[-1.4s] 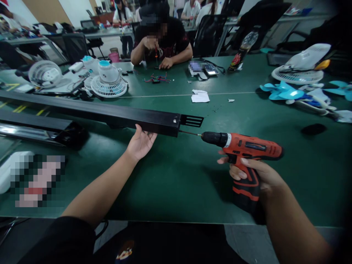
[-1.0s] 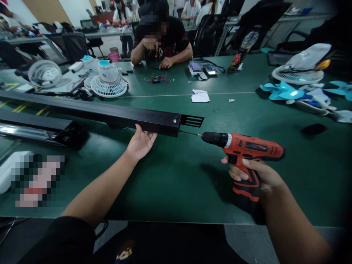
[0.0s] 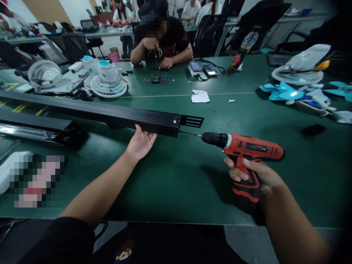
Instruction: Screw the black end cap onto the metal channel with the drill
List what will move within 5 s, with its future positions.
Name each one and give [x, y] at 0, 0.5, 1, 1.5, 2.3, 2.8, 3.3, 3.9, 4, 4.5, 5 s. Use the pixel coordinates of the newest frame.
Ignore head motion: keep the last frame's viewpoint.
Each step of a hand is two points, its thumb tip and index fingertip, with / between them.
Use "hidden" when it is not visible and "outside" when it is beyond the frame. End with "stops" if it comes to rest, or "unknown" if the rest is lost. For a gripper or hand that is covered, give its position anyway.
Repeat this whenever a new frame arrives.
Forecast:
right hand: [239, 160]/[231, 161] [240, 161]/[230, 160] [245, 163]/[226, 162] [246, 161]/[234, 162] [248, 162]/[231, 161] [245, 161]/[233, 164] [245, 161]/[231, 162] [244, 161]/[233, 164] [244, 161]/[233, 164] [244, 161]/[232, 164] [245, 158]/[229, 159]

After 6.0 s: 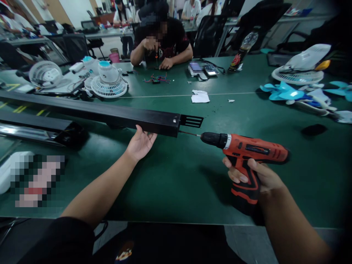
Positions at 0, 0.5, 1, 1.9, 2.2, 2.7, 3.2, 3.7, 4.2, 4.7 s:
left hand: [137, 123]/[148, 117] [131, 116]/[143, 114] stops
right hand: [247, 160]/[229, 162] [243, 158]/[225, 162] [241, 156]/[226, 157] [237, 155]/[229, 165] [242, 160]/[225, 160] stops

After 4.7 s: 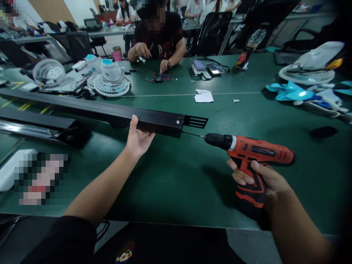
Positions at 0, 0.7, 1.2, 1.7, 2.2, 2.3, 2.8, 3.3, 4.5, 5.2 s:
orange and black cordless drill: [250, 155] [254, 152] [256, 151] [253, 154] stops
left hand: [134, 114]/[144, 113] [134, 112]/[145, 112] [133, 112]/[144, 112] [135, 115]/[147, 115] [137, 115]/[145, 116] [139, 115]/[144, 116] [141, 119]/[145, 121] [138, 118]/[146, 120] [139, 120]/[149, 119] [138, 119]/[149, 118]
right hand: [249, 163]/[235, 163] [251, 159]/[238, 160] [256, 159]/[238, 152] [249, 161]/[235, 161] [247, 160]/[233, 158] [247, 160]/[233, 157] [245, 159]/[234, 159] [245, 159]/[234, 162] [245, 158]/[233, 158] [245, 159]/[234, 161]

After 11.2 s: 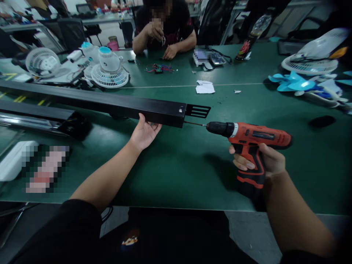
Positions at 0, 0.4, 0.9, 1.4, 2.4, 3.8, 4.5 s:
right hand: [259, 145]/[236, 141] [258, 145]/[234, 139] [256, 144]/[235, 141] [257, 144]/[235, 139] [249, 145]/[232, 145] [251, 148]/[234, 143] [250, 149]/[229, 150]

